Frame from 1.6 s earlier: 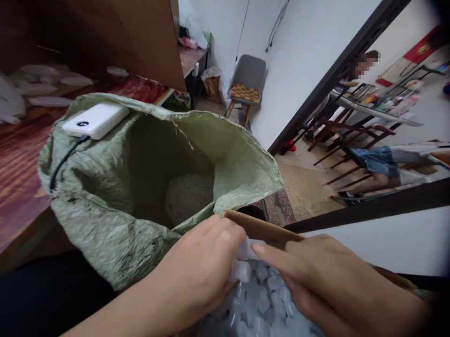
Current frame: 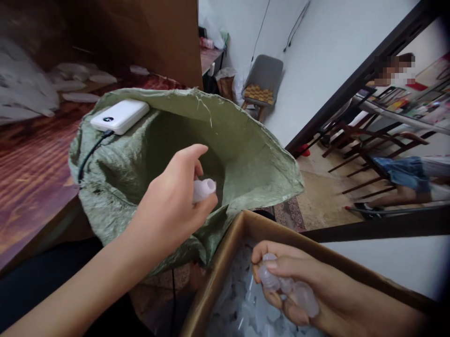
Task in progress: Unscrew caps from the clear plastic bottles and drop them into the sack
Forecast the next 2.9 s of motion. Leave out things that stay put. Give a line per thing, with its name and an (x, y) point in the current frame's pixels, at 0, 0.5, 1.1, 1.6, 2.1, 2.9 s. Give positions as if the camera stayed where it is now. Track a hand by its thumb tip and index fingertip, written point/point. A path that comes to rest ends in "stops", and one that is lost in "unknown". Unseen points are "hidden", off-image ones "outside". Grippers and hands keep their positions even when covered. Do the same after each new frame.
small clear plastic bottle: (203, 190) (220, 220) (257, 286) (261, 291) (260, 285) (253, 266)
clear plastic cap: (269, 275) (277, 271) (277, 291) (283, 300) (284, 297) (286, 294)
handful of clear plastic caps: (302, 297) (328, 305) hidden hidden hidden (311, 312)
left hand: (209, 187)/(206, 153) (248, 222)/(243, 234) (256, 231)/(263, 234) (254, 240)/(266, 238) (248, 238)/(256, 243) (239, 231)/(251, 225)
right hand: (264, 262)/(258, 262) (279, 274)/(262, 264) (284, 323)/(271, 291) outside/(268, 285) outside/(270, 270) (251, 258)/(258, 282)

